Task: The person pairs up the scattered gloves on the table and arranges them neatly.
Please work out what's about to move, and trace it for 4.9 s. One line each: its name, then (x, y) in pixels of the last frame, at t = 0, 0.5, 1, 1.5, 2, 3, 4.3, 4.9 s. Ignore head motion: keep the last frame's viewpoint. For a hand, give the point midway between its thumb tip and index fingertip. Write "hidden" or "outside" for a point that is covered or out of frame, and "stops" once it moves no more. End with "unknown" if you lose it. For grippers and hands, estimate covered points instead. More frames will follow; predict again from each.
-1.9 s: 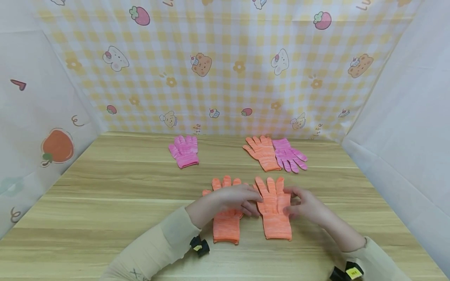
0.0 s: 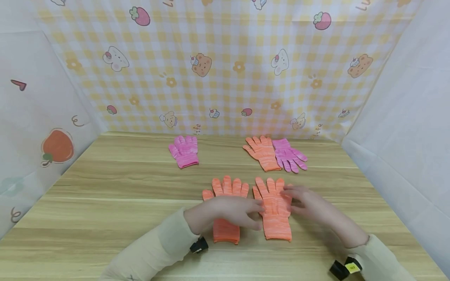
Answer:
right hand: (283, 201) (282, 204) (282, 204) (281, 204) (280, 194) (279, 154) (273, 149) (271, 150)

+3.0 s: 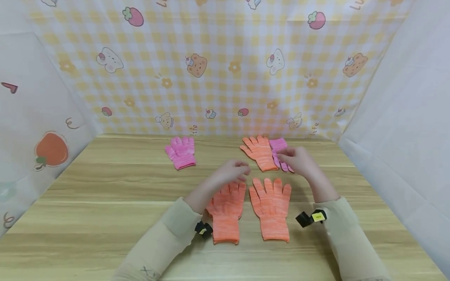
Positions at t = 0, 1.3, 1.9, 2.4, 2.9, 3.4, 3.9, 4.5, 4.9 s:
left hand: (248, 166) (248, 150) (248, 152) (249, 153) (248, 153) (248, 154) (255, 158) stops
right hand: (275, 154) (269, 149) (268, 150) (268, 150) (269, 150) (269, 150) (268, 152) (264, 157) (263, 157)

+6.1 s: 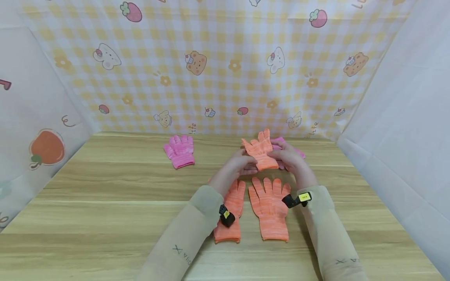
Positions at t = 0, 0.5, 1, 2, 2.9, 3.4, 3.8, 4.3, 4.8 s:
orange knit glove: (261, 152) (261, 153) (259, 152) (266, 159) (271, 171) (274, 177) (276, 183) (275, 194) (274, 201)
left hand: (252, 155) (249, 155) (250, 154) (252, 156) (256, 161) (261, 160) (260, 163) (260, 168) (260, 171)
right hand: (266, 147) (264, 147) (264, 146) (272, 156) (280, 167) (283, 174) (286, 179) (286, 190) (285, 196)

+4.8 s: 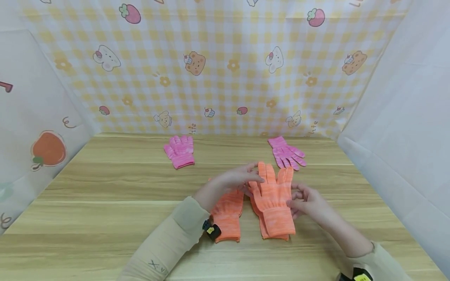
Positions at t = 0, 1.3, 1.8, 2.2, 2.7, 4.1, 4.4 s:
left hand: (260, 171) (259, 174) (256, 174) (254, 178) (251, 198) (258, 203) (260, 225)
right hand: (285, 195) (282, 202) (282, 205) (283, 206) (284, 208) (282, 206) (283, 204)

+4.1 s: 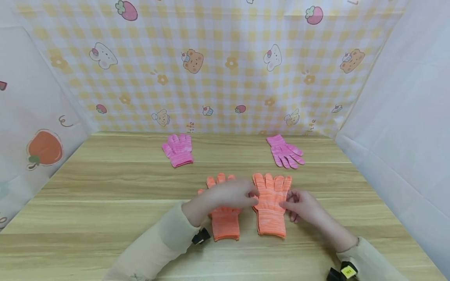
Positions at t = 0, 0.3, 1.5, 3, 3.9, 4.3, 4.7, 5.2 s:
left hand: (256, 202) (259, 223) (260, 243) (260, 248) stops
right hand: (281, 204) (281, 202) (283, 188) (273, 178) (258, 184) (256, 182) (256, 189) (260, 185)

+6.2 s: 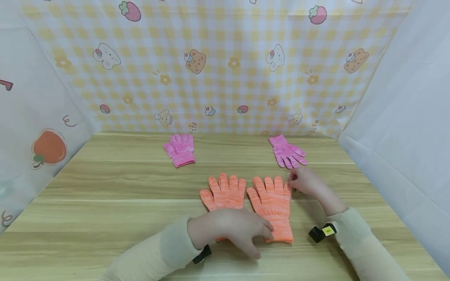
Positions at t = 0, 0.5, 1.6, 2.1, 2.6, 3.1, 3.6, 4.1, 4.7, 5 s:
left hand: (266, 251) (263, 250) (261, 247) (264, 236) (252, 202) (228, 166) (200, 141) (169, 128) (157, 131) (156, 134)
right hand: (289, 185) (291, 184) (291, 185) (287, 176) (276, 164) (263, 152) (247, 143) (226, 137) (210, 138) (204, 142)

